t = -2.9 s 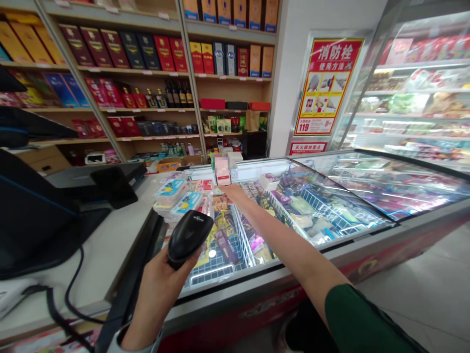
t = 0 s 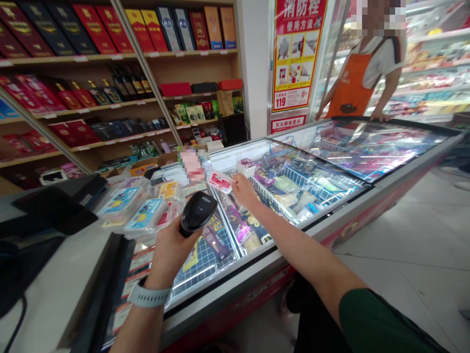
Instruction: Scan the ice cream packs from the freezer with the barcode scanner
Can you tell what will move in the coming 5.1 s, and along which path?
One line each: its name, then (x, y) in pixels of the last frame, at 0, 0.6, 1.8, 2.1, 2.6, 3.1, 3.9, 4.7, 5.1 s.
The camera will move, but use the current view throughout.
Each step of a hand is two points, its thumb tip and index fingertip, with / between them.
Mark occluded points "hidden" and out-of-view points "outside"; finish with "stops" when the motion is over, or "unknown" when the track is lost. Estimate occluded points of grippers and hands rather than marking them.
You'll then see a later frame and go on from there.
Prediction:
black barcode scanner: (198, 211) (198, 213) (184, 224) (127, 259) (79, 292) (109, 273) (185, 223) (190, 220) (175, 231)
red-label ice cream pack: (220, 182) (225, 177) (245, 163) (245, 163) (245, 163) (245, 163) (245, 163) (245, 163) hidden
blue-label ice cream pack: (145, 215) (145, 215) (145, 215) (145, 215) (143, 218) (182, 196) (220, 181) (220, 182) (238, 162)
left hand: (203, 226)/(196, 221) (203, 227)/(196, 221) (189, 242)/(184, 234) (142, 273)/(137, 273) (101, 303)/(101, 317) (130, 284)/(127, 289) (201, 235)/(195, 242) (204, 232)/(198, 240) (192, 244)/(186, 250)
right hand: (233, 182)/(231, 181) (238, 178)/(237, 177) (248, 170)/(247, 175) (191, 200)/(195, 204) (142, 237)/(140, 223) (180, 202)/(176, 196) (231, 188)/(234, 185) (230, 189)/(233, 187) (247, 169)/(249, 166)

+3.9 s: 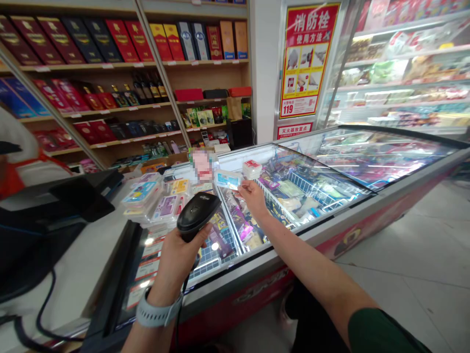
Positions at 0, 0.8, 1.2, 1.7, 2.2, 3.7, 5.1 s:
black barcode scanner: (198, 214) (201, 212) (187, 221) (177, 228) (177, 230) (108, 270) (207, 208)
blue-label ice cream pack: (228, 180) (228, 181) (246, 164) (253, 162) stops
purple-label ice cream pack: (166, 207) (166, 207) (166, 207) (166, 207) (166, 207) (166, 213) (230, 182)
left hand: (211, 225)/(205, 232) (214, 223)/(207, 231) (203, 233)/(196, 240) (192, 239)/(186, 246) (191, 241)/(186, 248) (129, 277)/(129, 286) (218, 221)/(209, 223)
right hand: (238, 187)/(241, 184) (237, 188)/(240, 187) (253, 170)/(255, 168) (263, 166)/(257, 162) (265, 170)/(260, 165) (168, 215)/(165, 231) (241, 187)/(239, 189)

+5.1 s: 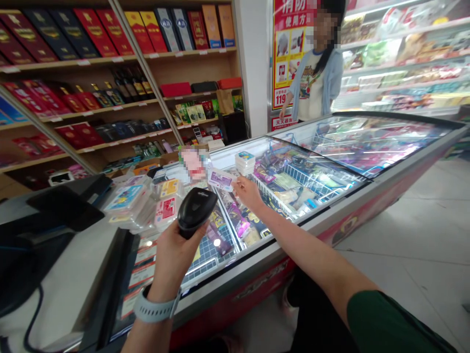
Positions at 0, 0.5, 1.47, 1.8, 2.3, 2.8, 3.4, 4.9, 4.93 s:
black barcode scanner: (197, 210) (198, 210) (197, 211) (197, 212) (173, 230) (165, 236) (120, 263) (189, 207) (192, 205)
purple-label ice cream pack: (221, 179) (222, 180) (221, 180) (222, 179) (241, 157) (245, 154) stops
red-label ice cream pack: (167, 208) (167, 208) (167, 208) (167, 208) (167, 208) (167, 208) (167, 208) (235, 177) (235, 177)
left hand: (208, 223)/(200, 225) (208, 224)/(200, 225) (209, 222)/(202, 228) (210, 223)/(201, 227) (186, 240)/(178, 246) (179, 247)/(173, 249) (139, 272)/(135, 278) (199, 221)/(190, 217) (201, 220)/(193, 216)
right hand: (233, 184)/(232, 187) (232, 184)/(233, 187) (232, 184)/(233, 187) (232, 184)/(232, 185) (248, 160)/(249, 157) (253, 160)/(249, 157) (215, 190)/(218, 194) (245, 175)/(247, 178) (245, 175)/(247, 178)

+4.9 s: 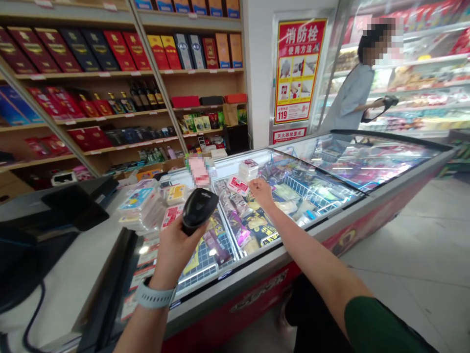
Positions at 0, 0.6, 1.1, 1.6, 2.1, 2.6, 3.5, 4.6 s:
black barcode scanner: (199, 209) (210, 213) (206, 214) (208, 215) (209, 218) (207, 216) (206, 215) (110, 273)
red-label ice cream pack: (238, 185) (236, 187) (235, 186) (234, 188) (234, 188) (244, 179) hidden (249, 162)
left hand: (207, 223)/(199, 219) (214, 226)/(207, 219) (211, 228)/(204, 221) (212, 230)/(206, 220) (212, 231)/(207, 223) (212, 229)/(205, 221) (209, 229)/(205, 223) (121, 285)/(115, 287)

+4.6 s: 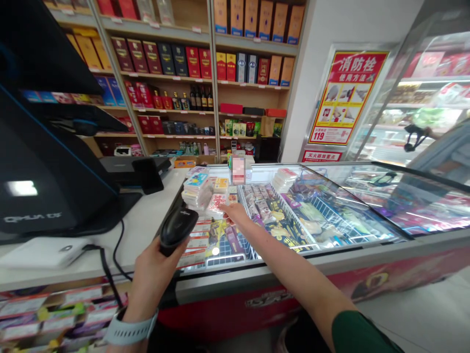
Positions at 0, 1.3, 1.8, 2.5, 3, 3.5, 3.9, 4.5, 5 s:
black barcode scanner: (178, 228) (251, 207) (251, 212) (250, 212) (248, 210) (248, 210) (248, 210) (248, 210) (216, 221)
red-label ice cream pack: (217, 203) (274, 190) (271, 190) (271, 191) (276, 191) (272, 192) (271, 191) stops
left hand: (187, 240)/(177, 240) (250, 219)/(247, 210) (248, 224)/(245, 217) (248, 223)/(245, 217) (246, 222)/(243, 213) (245, 222)/(242, 216) (245, 221)/(241, 217) (244, 221)/(242, 215) (215, 235)/(209, 228)
right hand: (217, 205)/(224, 213) (284, 194)/(282, 191) (282, 194)/(280, 190) (281, 194)/(279, 191) (282, 193)/(281, 192) (279, 193)/(279, 193) (274, 203)/(272, 200) (268, 200)/(268, 196) (228, 185)/(231, 195)

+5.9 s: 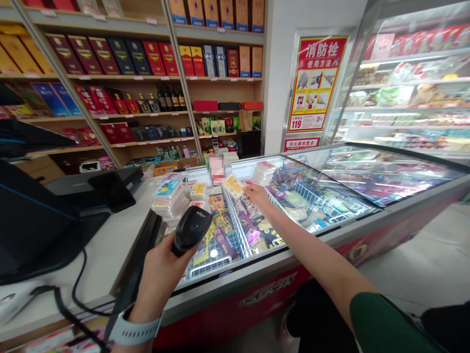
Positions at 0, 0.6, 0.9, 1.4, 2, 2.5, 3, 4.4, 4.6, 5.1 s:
black barcode scanner: (192, 227) (230, 208) (230, 213) (229, 213) (229, 212) (227, 213) (226, 213) (155, 251) (158, 248) (197, 218)
yellow-label ice cream pack: (234, 186) (248, 186) (246, 188) (246, 188) (247, 188) (252, 182) hidden (250, 183) stops
red-label ice cream pack: (198, 205) (198, 205) (198, 205) (198, 205) (198, 205) (198, 205) (198, 205) (191, 211) (197, 210) (234, 196)
left hand: (197, 243)/(189, 236) (232, 219)/(226, 214) (231, 224)/(226, 218) (231, 225)/(226, 217) (231, 224)/(225, 217) (228, 225)/(223, 220) (226, 225)/(222, 221) (163, 263)/(154, 263) (166, 261)/(156, 263) (201, 234)/(193, 227)
right hand: (244, 189)/(243, 193) (258, 189)/(258, 189) (257, 190)/(257, 190) (257, 191)/(258, 190) (257, 192)/(258, 192) (259, 183)/(259, 184) unknown

